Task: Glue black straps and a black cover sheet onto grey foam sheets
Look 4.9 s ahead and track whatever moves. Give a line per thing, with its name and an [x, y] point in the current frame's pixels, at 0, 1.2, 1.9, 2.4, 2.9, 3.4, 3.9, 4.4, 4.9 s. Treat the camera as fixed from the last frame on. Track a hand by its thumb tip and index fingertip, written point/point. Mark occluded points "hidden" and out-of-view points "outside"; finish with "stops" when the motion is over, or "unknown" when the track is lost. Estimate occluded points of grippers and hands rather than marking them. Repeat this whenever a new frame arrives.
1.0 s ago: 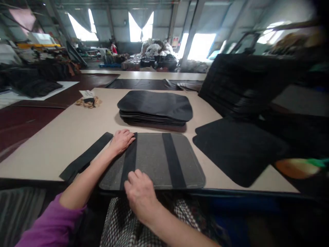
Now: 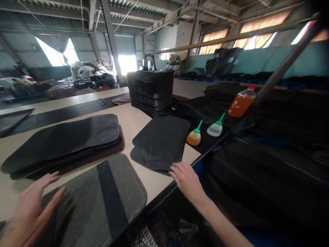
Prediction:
black cover sheet with printed lettering: [159, 145] [148, 173] [120, 185] outside [53, 223] [71, 224] [74, 223] [74, 221] [74, 227]
left hand: [61, 191]/[59, 177] [127, 183]/[125, 177] [62, 212]/[63, 196] unknown
right hand: [171, 170]/[170, 167] [177, 144]/[183, 143] [176, 142]/[176, 143] [117, 173]/[115, 169] [113, 179]/[116, 170] [122, 183]/[124, 176] [125, 187]/[124, 180] [126, 188]/[124, 182] [126, 193]/[120, 188]

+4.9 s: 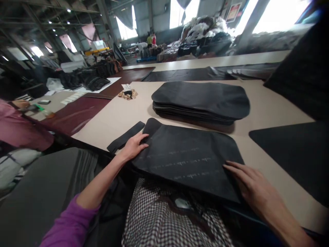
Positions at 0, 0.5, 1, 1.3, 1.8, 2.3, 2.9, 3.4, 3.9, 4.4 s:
left hand: [148, 145]/[149, 136] [146, 146]/[148, 137] [158, 147]/[159, 134] [167, 149]/[169, 135] [165, 149]/[167, 136] [164, 149]/[165, 135] [160, 143]/[161, 132] [158, 129]/[157, 124] [157, 127]/[154, 125] [147, 139]/[148, 138]
right hand: [235, 176]/[226, 166] [235, 179]/[224, 168] [238, 178]/[224, 167] [246, 179]/[227, 168] [206, 149]/[210, 135] [235, 156]/[246, 146] [239, 167]/[246, 156] [221, 140]/[227, 133] unknown

